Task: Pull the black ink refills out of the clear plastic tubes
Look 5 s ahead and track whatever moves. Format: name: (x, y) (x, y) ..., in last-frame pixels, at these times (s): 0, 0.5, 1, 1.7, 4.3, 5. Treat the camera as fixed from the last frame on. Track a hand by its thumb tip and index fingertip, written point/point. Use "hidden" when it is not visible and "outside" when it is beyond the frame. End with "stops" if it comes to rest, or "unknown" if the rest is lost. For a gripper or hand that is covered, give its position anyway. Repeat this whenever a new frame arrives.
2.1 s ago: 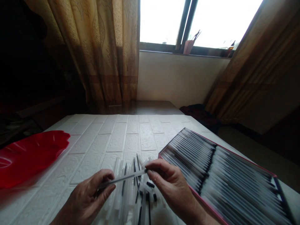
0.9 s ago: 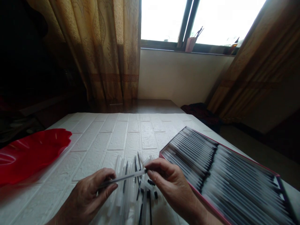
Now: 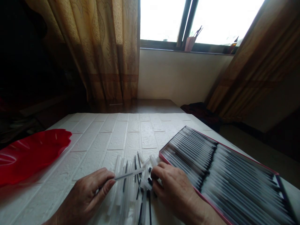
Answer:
clear plastic pen tube: (122, 177) (122, 179) (121, 178) (116, 168) (103, 188) (103, 190)
black ink refill: (122, 177) (123, 179) (131, 174) (147, 199) stops
left hand: (115, 182)/(114, 188) (115, 184)/(115, 190) (114, 182)/(115, 187) (110, 175)/(111, 174) (102, 180)/(94, 199) (106, 179)/(109, 175)
right hand: (157, 181)/(154, 184) (148, 175)/(142, 176) (155, 162)/(152, 167) (161, 155)/(163, 163) (131, 193)/(137, 196) (152, 172)/(148, 166)

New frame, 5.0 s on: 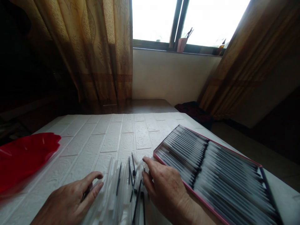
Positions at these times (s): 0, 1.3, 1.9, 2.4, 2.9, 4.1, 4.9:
clear plastic pen tube: hidden hidden (123, 182) (121, 182) (121, 171) stops
black ink refill: hidden hidden (123, 182) (121, 182) (121, 171) stops
left hand: (98, 183)/(102, 179) (101, 181)/(100, 187) (110, 204)/(114, 187) (100, 192)/(106, 178) (97, 185)/(99, 172) (96, 184)/(96, 174) (97, 181)/(99, 170)
right hand: (146, 173)/(142, 167) (178, 153)/(176, 157) (130, 184)/(125, 183) (134, 181)/(130, 182) (146, 168)/(140, 164) (145, 162)/(145, 161) (144, 164)/(144, 164)

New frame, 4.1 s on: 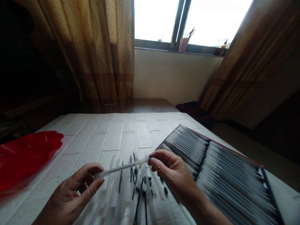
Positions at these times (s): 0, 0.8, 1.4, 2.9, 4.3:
clear plastic pen tube: (123, 167) (122, 168) (121, 168) (121, 170) (120, 173)
black ink refill: (123, 167) (122, 168) (121, 168) (121, 170) (143, 203)
left hand: (99, 181)/(99, 172) (100, 179)/(101, 167) (99, 178)/(100, 167) (100, 180)/(102, 173) (103, 180)/(107, 177)
right hand: (147, 160)/(147, 160) (146, 162)/(146, 162) (145, 164)/(145, 163) (144, 164)/(144, 165) (141, 170)/(136, 172)

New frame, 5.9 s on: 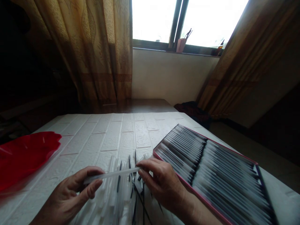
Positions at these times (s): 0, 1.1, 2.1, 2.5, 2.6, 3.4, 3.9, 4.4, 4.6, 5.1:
clear plastic pen tube: (115, 174) (112, 197) (103, 216) (96, 180) (95, 175) hidden hidden hidden hidden hidden
right hand: (139, 171)/(133, 170) (124, 200)/(124, 195) (124, 211)/(135, 208) (139, 180)/(148, 190) (139, 182)/(147, 191) (168, 148)/(166, 148) (178, 152)/(177, 152) (179, 153)/(180, 154) (180, 153)/(179, 155) (162, 149)/(160, 149)

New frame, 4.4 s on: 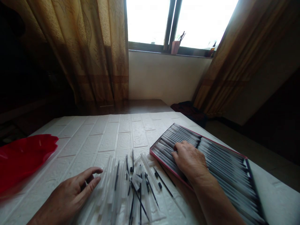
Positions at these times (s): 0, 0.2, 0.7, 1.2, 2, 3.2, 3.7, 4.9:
clear plastic pen tube: hidden hidden (159, 147) (122, 182) (119, 167) (113, 170) (116, 167) (116, 167)
black ink refill: hidden hidden (159, 147) (122, 182) (119, 167) (113, 170) (116, 167) (116, 167)
left hand: (97, 177)/(102, 172) (98, 178)/(103, 173) (99, 176)/(103, 176) (104, 190)/(110, 181) (96, 181)/(97, 173) unknown
right hand: (175, 150)/(175, 152) (175, 151)/(174, 153) (157, 147)/(156, 148) (128, 184)/(125, 185) (141, 161)/(140, 160) (141, 163)/(137, 163) (140, 162)/(139, 160) (141, 160)/(138, 160)

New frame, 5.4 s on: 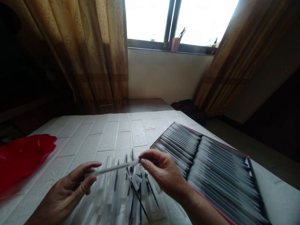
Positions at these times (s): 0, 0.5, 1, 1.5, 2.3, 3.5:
clear plastic pen tube: (116, 167) (115, 169) (115, 171) (114, 172) (112, 169) (102, 156)
black ink refill: (116, 167) (115, 169) (115, 171) (114, 172) (113, 168) (142, 164)
left hand: (93, 179)/(96, 168) (92, 179)/(97, 172) (94, 180)/(97, 180) (96, 179)/(96, 188) (96, 177)/(96, 181) (89, 164)/(87, 164)
right hand: (140, 161)/(137, 161) (139, 163)/(136, 162) (139, 164)/(135, 163) (139, 164)/(135, 164) (137, 168)/(132, 162) (154, 143)/(153, 149)

